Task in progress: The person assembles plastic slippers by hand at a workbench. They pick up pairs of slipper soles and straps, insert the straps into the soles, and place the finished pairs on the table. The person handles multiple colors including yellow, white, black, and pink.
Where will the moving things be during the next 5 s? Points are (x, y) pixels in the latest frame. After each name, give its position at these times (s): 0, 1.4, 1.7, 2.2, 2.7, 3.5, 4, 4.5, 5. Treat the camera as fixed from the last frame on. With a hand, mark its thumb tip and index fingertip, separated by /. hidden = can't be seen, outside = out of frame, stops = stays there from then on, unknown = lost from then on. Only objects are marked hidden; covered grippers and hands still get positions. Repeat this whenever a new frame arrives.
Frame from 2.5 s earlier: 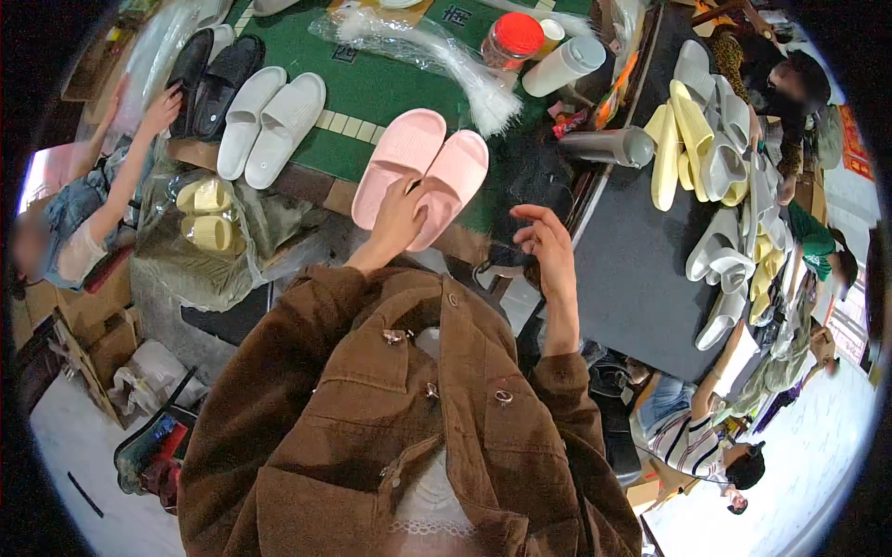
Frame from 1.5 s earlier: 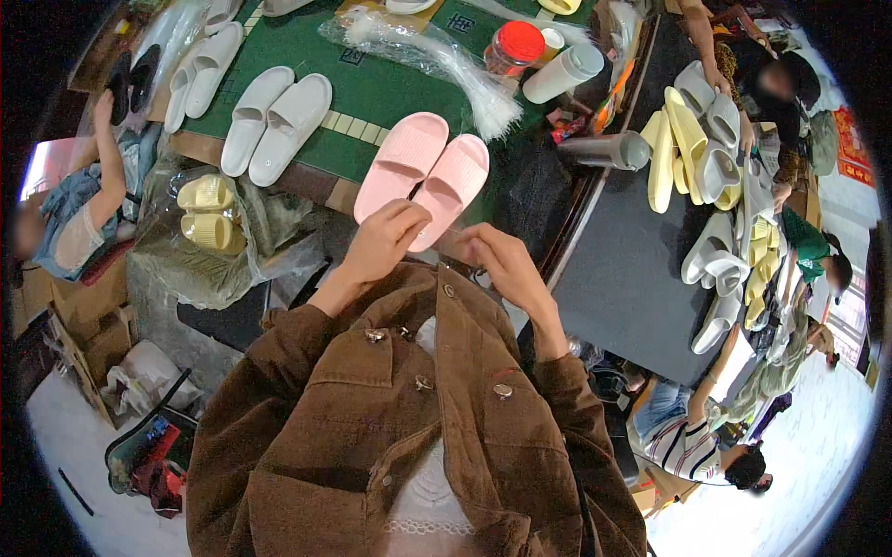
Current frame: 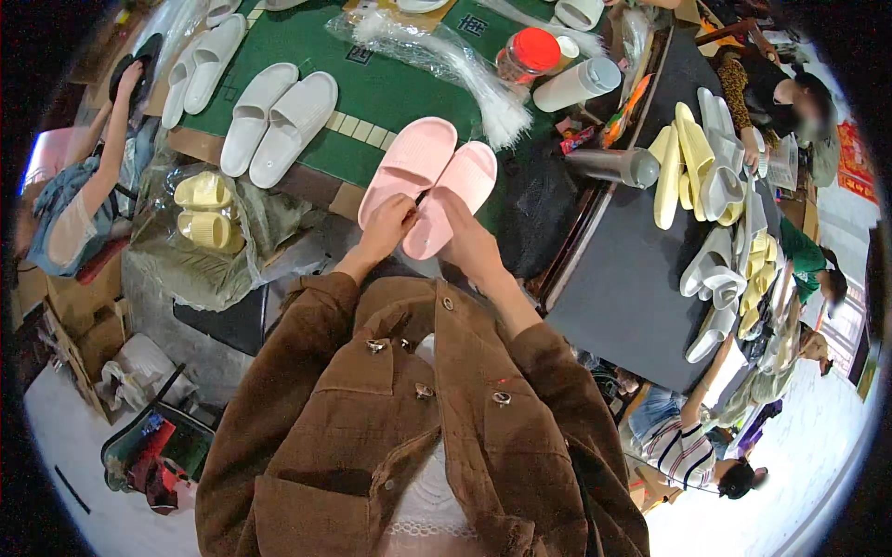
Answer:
pink slipper: (407, 170) (407, 170) (409, 171) (412, 170) (411, 170) (410, 182) (409, 185) (410, 188) (415, 182)
pink slipper: (456, 195) (453, 208) (454, 205) (452, 206) (451, 213) (454, 224) stops
left hand: (418, 215)/(412, 211) (428, 206)/(423, 200) (428, 205)/(424, 200) (421, 212)/(423, 201) (457, 163)/(461, 153) (449, 172)/(452, 169) (446, 176)/(451, 173) (453, 184)/(457, 181) (453, 190)/(454, 185)
right hand: (454, 234)/(450, 205) (447, 139)/(459, 138) (451, 143)/(464, 142) (465, 148)/(470, 155) (468, 158)/(467, 158) (477, 180)/(473, 170) (469, 188)/(469, 184) stops

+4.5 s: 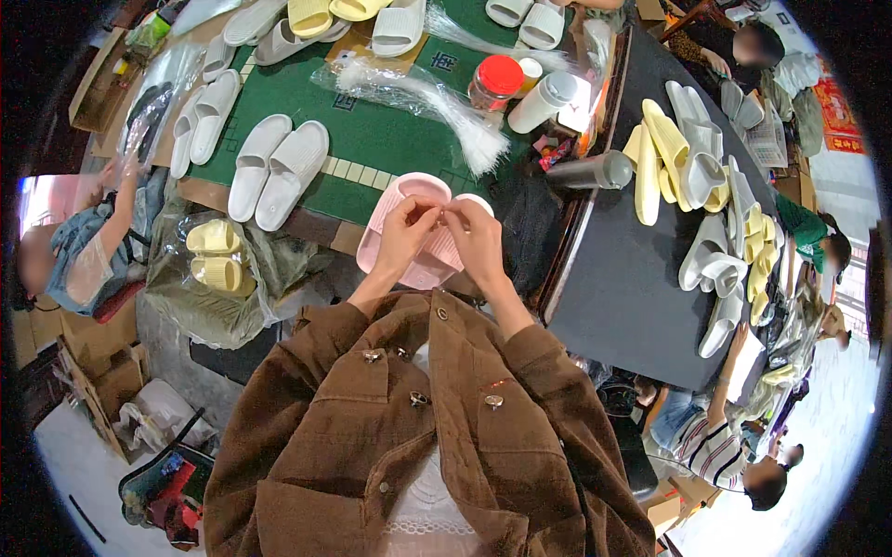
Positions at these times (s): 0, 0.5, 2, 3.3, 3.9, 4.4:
pink slipper: (399, 219) (407, 211) (425, 201) (396, 217) (315, 199) (284, 159)
pink slipper: (440, 251) (449, 246) (466, 237) (446, 230) (366, 210) (335, 172)
thin clear plastic tie: hidden hidden hidden (621, 299) (630, 256) hidden
left hand: (436, 211)/(440, 208) (438, 217)/(439, 213) (446, 210)/(444, 207) (431, 256)/(429, 238) (356, 225)/(352, 221) (322, 185)/(320, 181)
right hand: (448, 216)/(449, 209) (451, 220)/(452, 205) (440, 222)/(437, 200) (590, 299)/(586, 298) (594, 299)/(589, 299) (593, 305)/(587, 305)

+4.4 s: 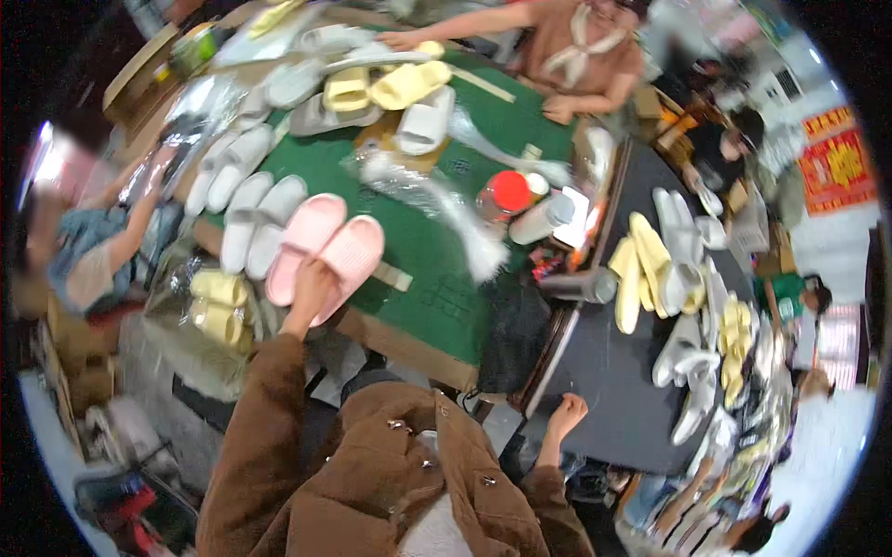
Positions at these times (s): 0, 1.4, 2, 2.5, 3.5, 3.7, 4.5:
pink slipper: (305, 246) (244, 199) stops
pink slipper: (347, 265) (292, 206) stops
light gray slipper: (695, 365) (695, 365) (688, 379) (591, 382) (573, 375) (572, 373) (557, 373)
light gray slipper: (693, 409) (693, 409) (693, 409) (638, 385) (623, 368) (612, 372) (567, 406)
left hand: (331, 272)/(329, 267) (398, 343)/(400, 328) (402, 350)/(404, 339) (414, 343)/(419, 334) (482, 375)/(493, 361) (471, 376)/(481, 363) (523, 389)/(543, 376)
right hand: (570, 398)/(565, 398) (671, 363)/(657, 360) (663, 402)/(656, 400) (566, 442)/(568, 435) (607, 396)/(632, 393) (585, 377)/(607, 376) (560, 380)/(556, 394)

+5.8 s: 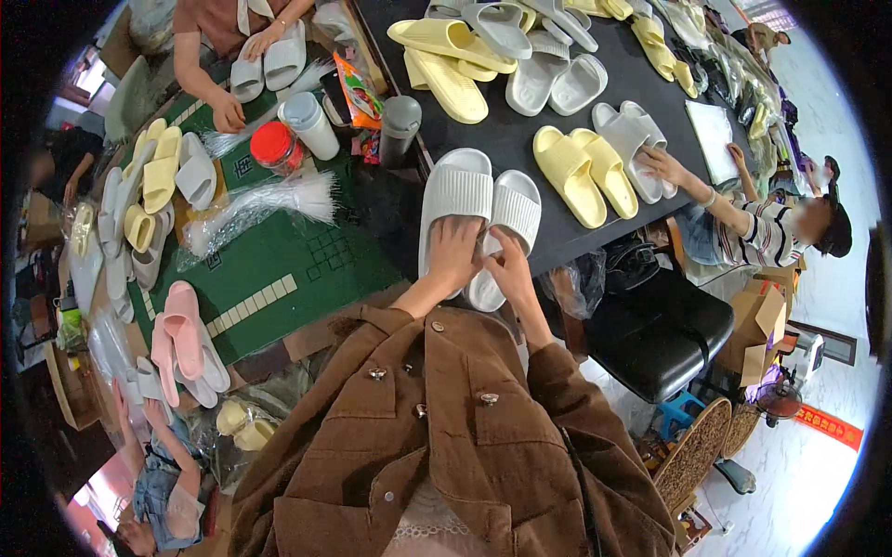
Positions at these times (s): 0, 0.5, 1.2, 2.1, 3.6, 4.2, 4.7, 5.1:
light gray slipper: (507, 234) (506, 237) (506, 237) (506, 237) (504, 234) (498, 237) (489, 253) (486, 252)
thin clear plastic tie: hidden hidden (467, 296) (468, 278) hidden hidden hidden hidden
left hand: (481, 257)/(478, 217) (472, 263)/(469, 231) (449, 270)/(470, 269) (431, 265)/(425, 262) (486, 236)/(476, 229) (477, 241)/(464, 242) stops
right hand: (488, 255)/(494, 230) (526, 251)/(518, 243) (499, 298)/(489, 298) (506, 282)/(506, 274) (485, 225)/(483, 227) (504, 250)/(497, 240) (476, 179)/(488, 184) (481, 184)/(481, 185)

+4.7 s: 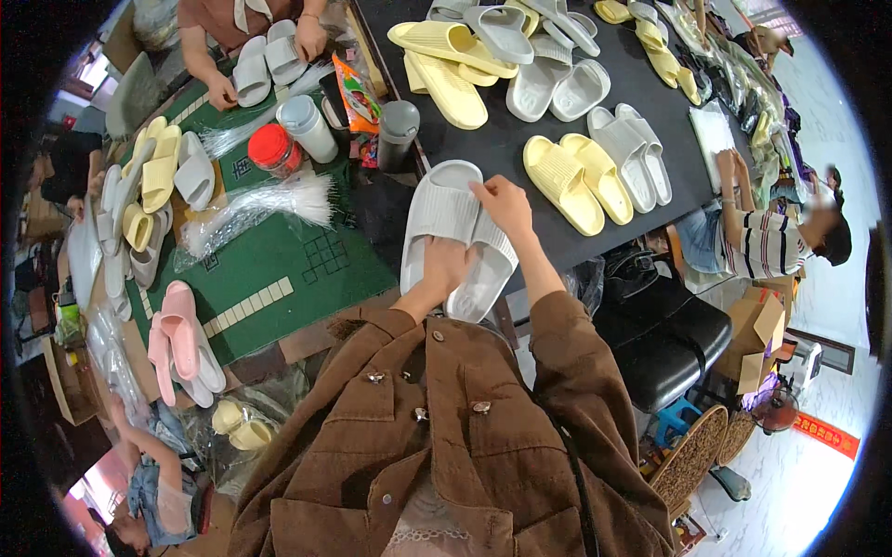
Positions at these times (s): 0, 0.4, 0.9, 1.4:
right hand: (475, 187)/(487, 191) (480, 191)/(479, 192) (544, 193)/(539, 194) (488, 190)/(489, 189)

